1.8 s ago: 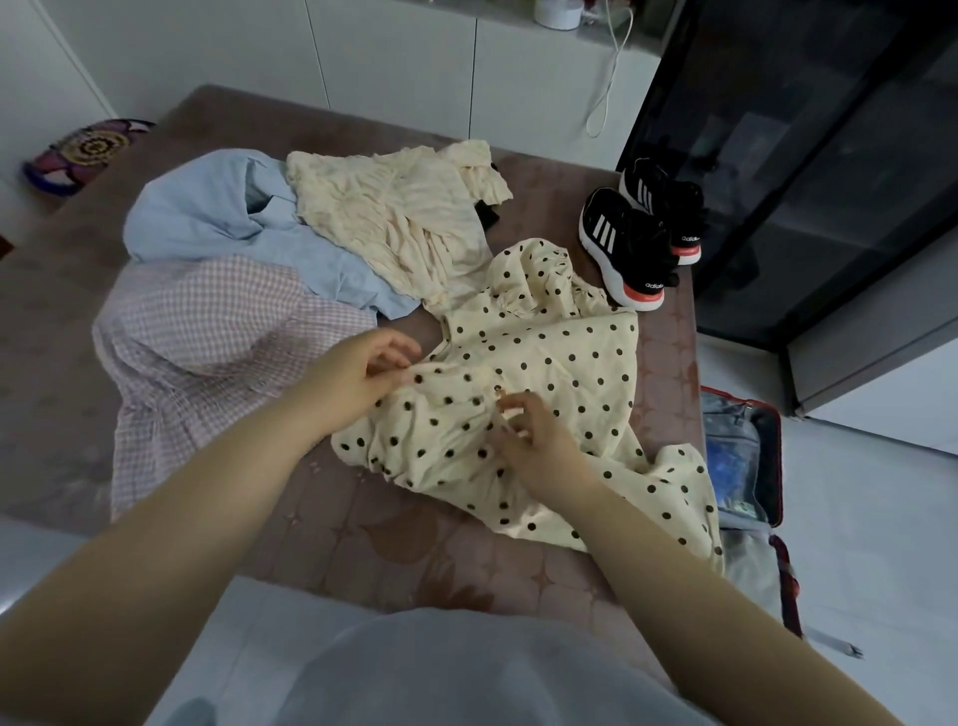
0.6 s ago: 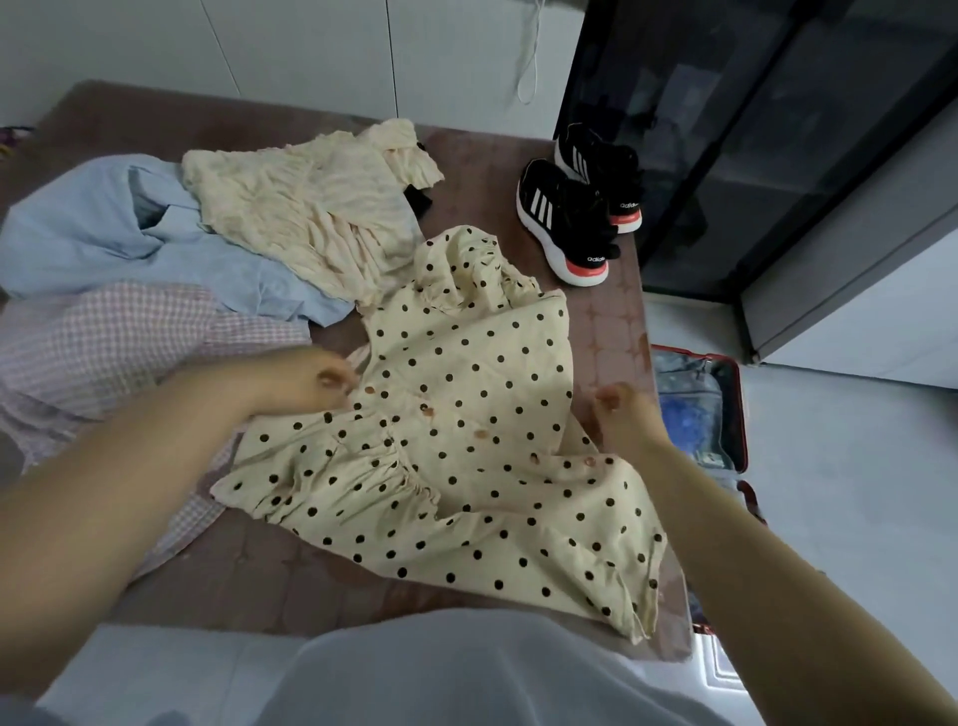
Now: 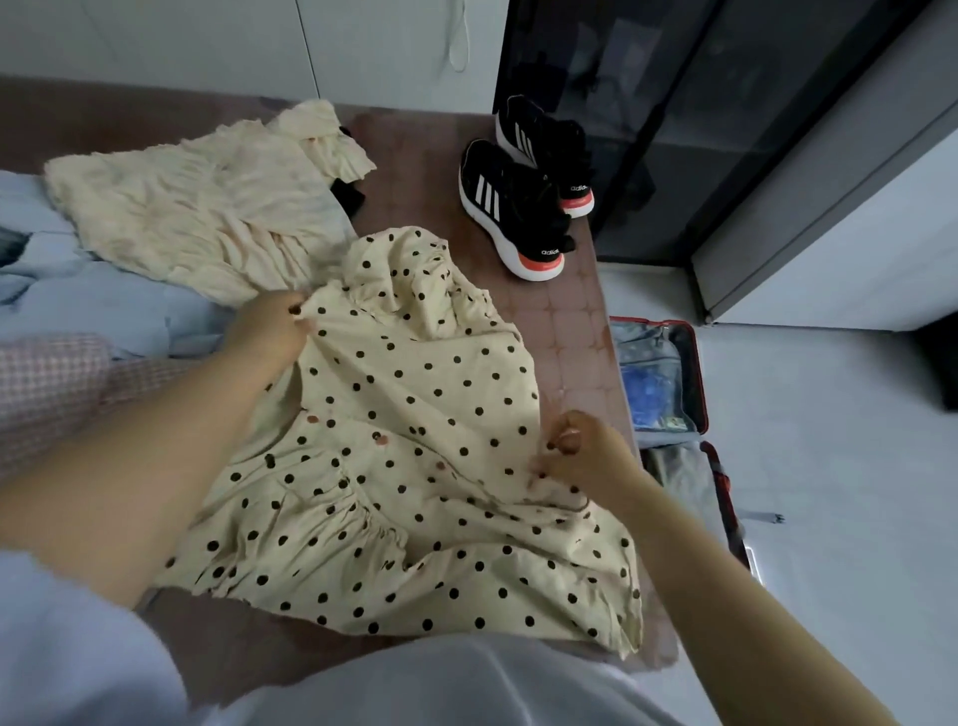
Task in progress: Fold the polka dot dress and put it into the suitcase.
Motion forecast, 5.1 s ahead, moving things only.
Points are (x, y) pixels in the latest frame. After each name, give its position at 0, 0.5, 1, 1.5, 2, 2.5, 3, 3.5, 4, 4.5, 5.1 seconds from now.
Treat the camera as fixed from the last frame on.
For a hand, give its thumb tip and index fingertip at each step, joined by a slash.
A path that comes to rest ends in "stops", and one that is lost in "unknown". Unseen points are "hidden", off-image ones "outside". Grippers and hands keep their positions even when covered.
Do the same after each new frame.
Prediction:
cream polka dot dress: (419, 457) (423, 447) (419, 450) (431, 455) (445, 450) (428, 447) (432, 434) (445, 456) (459, 461) (450, 448) (457, 428)
left hand: (314, 316)/(302, 301) (239, 328)/(246, 310) (438, 394)/(471, 360) (413, 335)/(421, 292) (352, 298)/(314, 248) (358, 282)/(360, 224) (299, 215)/(322, 180) (269, 394)/(289, 365) (342, 316)/(320, 270) (321, 248)/(303, 235) (251, 494)/(214, 448)
right hand: (527, 466)/(548, 448) (594, 414)/(602, 405) (474, 459)/(478, 415) (574, 366)/(578, 348) (616, 391)/(631, 360) (427, 319)/(474, 253) (441, 217)/(447, 199) (520, 411)/(530, 355) (585, 364)/(602, 316) (551, 332)/(565, 311) (466, 463)/(476, 412)

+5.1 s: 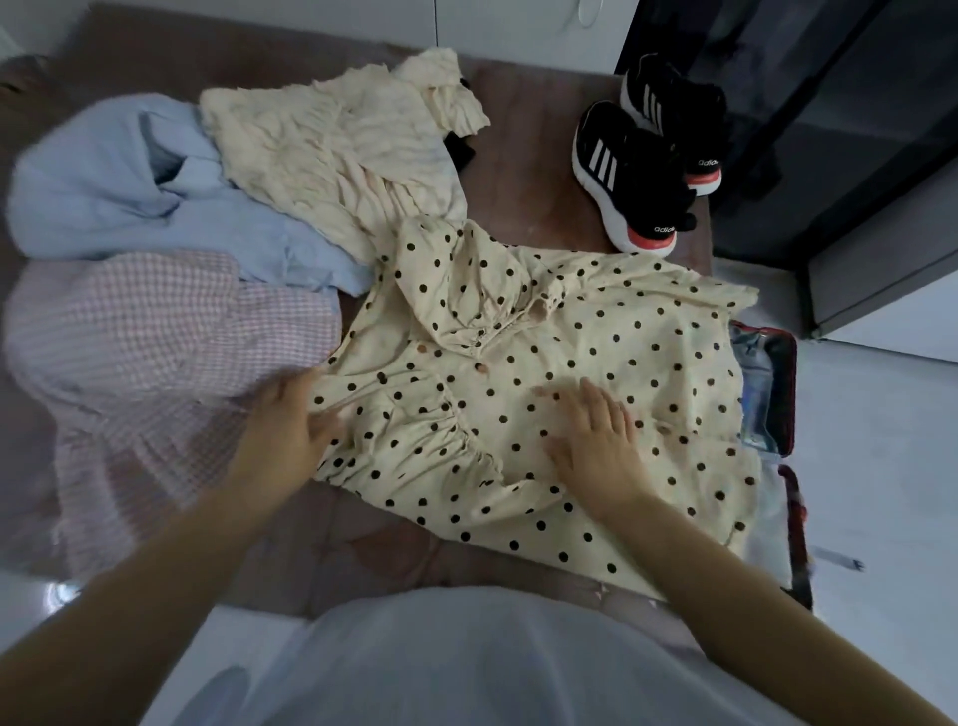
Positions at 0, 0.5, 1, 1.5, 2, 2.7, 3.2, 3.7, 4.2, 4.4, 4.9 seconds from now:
cream polka dot dress: (539, 397) (520, 412) (563, 422) (579, 414) (645, 442) (634, 435) (623, 477) (594, 451) (595, 449) (589, 449) (566, 453)
left hand: (341, 423)/(313, 375) (281, 415)/(287, 400) (423, 382)/(443, 355) (443, 258)/(466, 250) (746, 251)/(764, 251) (507, 599)/(552, 527) (480, 562)/(472, 554) (547, 345)/(522, 299) (512, 399)/(476, 356) (517, 423)/(478, 401) (488, 356)/(493, 336)
right hand: (543, 432)/(558, 385) (455, 502)/(433, 469) (430, 442)/(439, 388) (533, 476)/(532, 432) (702, 567)/(708, 543) (645, 658)/(629, 571) (656, 620)/(612, 573) (711, 414)/(733, 378) (650, 458)/(682, 411) (631, 413)/(672, 362) (613, 430)/(635, 428)

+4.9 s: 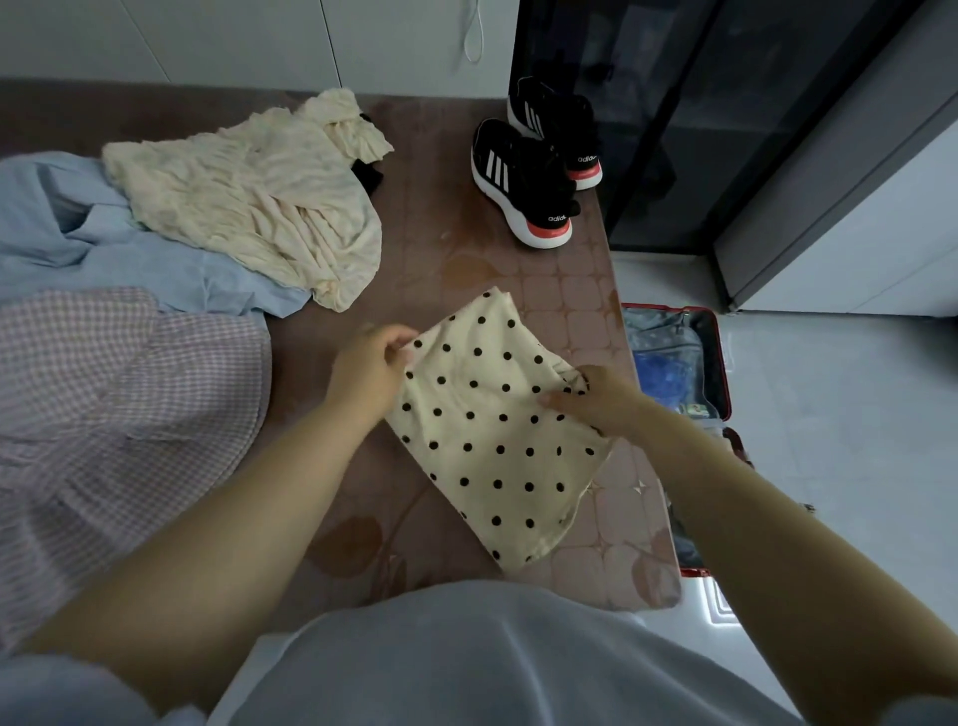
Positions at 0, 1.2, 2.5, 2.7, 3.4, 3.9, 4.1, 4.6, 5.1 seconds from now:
cream polka dot dress: (498, 427) (474, 411) (619, 492) (793, 498) (636, 451) (613, 447) (614, 450) (665, 449) (665, 449)
left hand: (410, 348)/(414, 330) (388, 407)/(394, 424) (542, 444)/(529, 463) (713, 455)/(703, 462) (617, 428)/(595, 428) (608, 456)/(598, 439) (608, 457)/(598, 441) (713, 475)/(686, 449) (655, 513)/(608, 462)
right hand: (536, 397)/(558, 394) (545, 476)/(521, 366) (678, 462)/(694, 473) (854, 471)/(826, 475) (663, 437)/(661, 447) (623, 462)/(620, 448) (626, 468)/(620, 444) (740, 478)/(728, 446) (657, 488)/(646, 437)

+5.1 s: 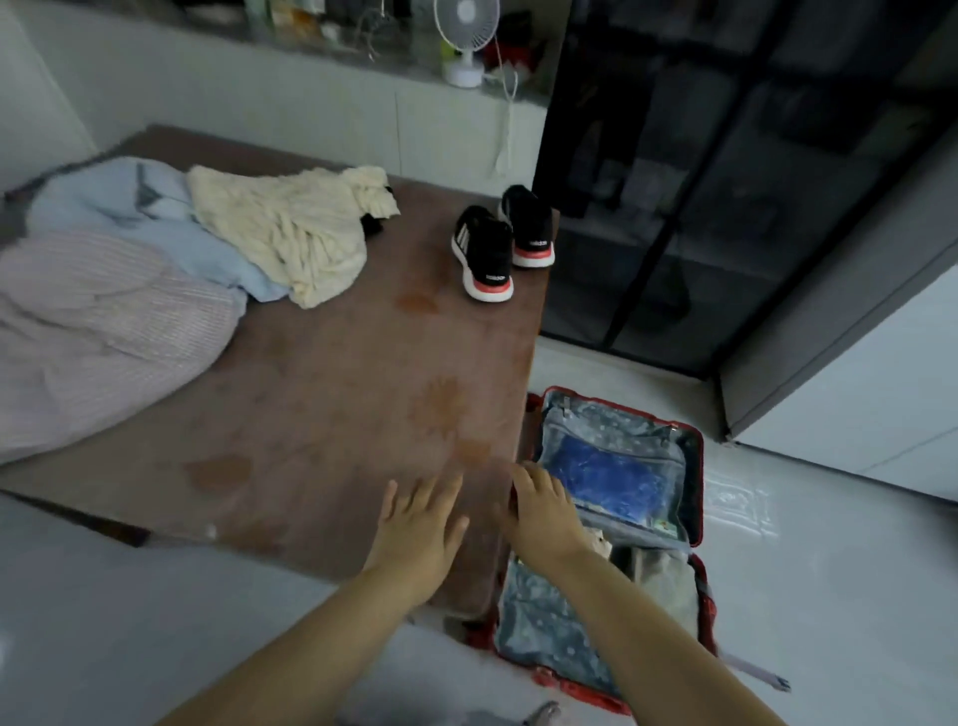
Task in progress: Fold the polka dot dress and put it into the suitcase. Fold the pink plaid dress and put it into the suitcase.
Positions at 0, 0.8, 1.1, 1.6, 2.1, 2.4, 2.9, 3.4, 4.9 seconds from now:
pink plaid dress: (97, 329) (97, 329) (126, 343) (264, 347) (362, 394) (336, 360) (407, 385) (398, 392) (360, 363)
left hand: (469, 505)/(457, 464) (150, 345)/(122, 290) (85, 264)/(86, 254) (288, 353)/(313, 350) (289, 350)/(291, 351) (251, 220)/(237, 238) (343, 232)/(353, 182) (328, 340)/(341, 302) (272, 272)/(295, 236)
right hand: (495, 500)/(506, 458) (282, 378)/(297, 341) (215, 324)/(231, 306) (350, 307)/(364, 297) (385, 349)/(424, 329) (394, 324)/(390, 311) (511, 389)/(517, 381) (451, 342)/(494, 335) (382, 298)/(401, 303)

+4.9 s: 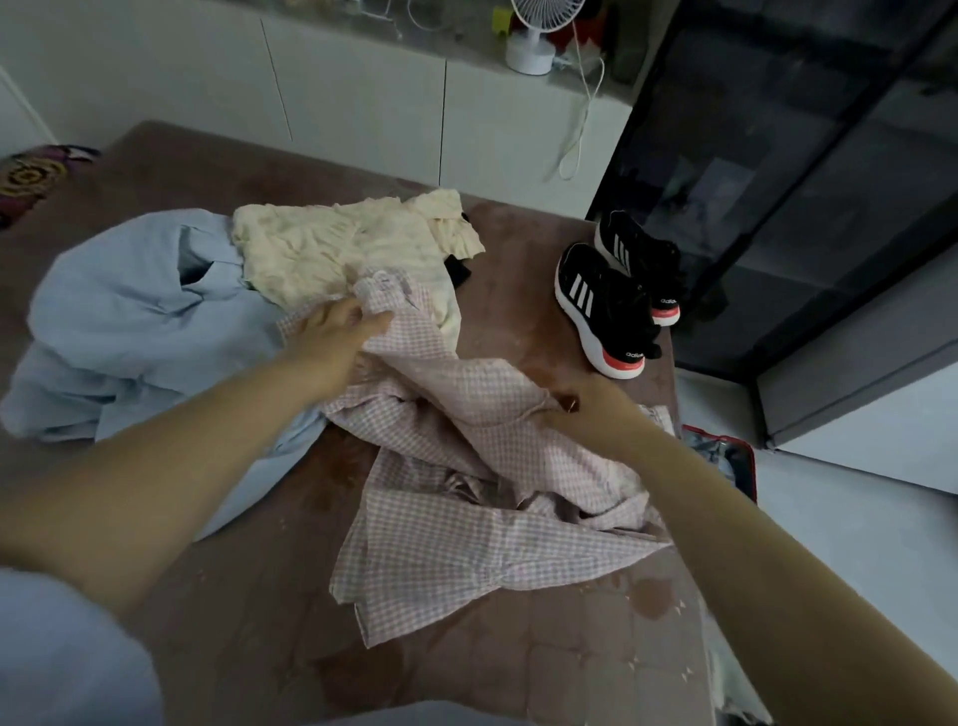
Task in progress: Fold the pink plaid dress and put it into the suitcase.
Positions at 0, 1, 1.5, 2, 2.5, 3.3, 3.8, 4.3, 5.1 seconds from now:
pink plaid dress: (479, 472) (482, 433) (505, 466) (510, 484) (455, 506) (460, 506) (463, 505) (469, 503) (487, 479)
left hand: (363, 363)/(387, 311) (375, 482)/(376, 459) (412, 506)/(395, 476) (375, 434)/(361, 421) (265, 514)/(253, 509) unknown
right hand: (534, 416)/(556, 419) (537, 565)/(518, 544) (661, 648)/(619, 599) (605, 680)/(595, 657) (668, 649)/(628, 626) unknown

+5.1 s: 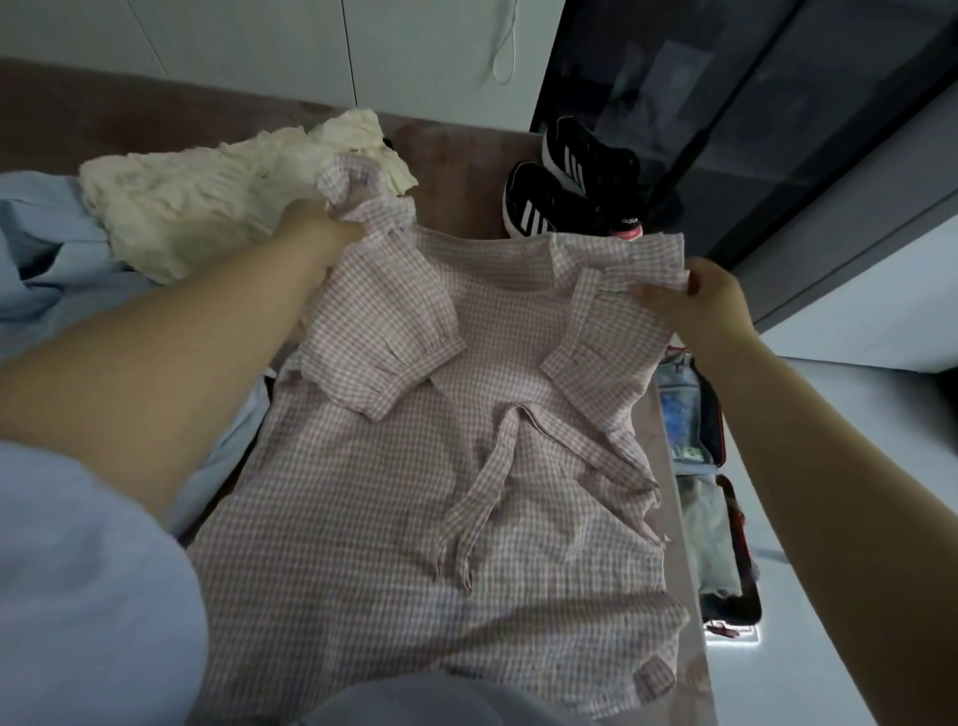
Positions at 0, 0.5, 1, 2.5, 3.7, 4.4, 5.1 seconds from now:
pink plaid dress: (457, 449) (419, 466) (421, 548) (427, 530) (343, 544) (350, 518) (411, 600)
right hand: (631, 290)/(652, 280) (643, 437)/(649, 414) (692, 622)/(696, 620) (615, 599)/(626, 574) (399, 527)/(403, 460) (443, 617)/(405, 610) (538, 534)/(541, 562)

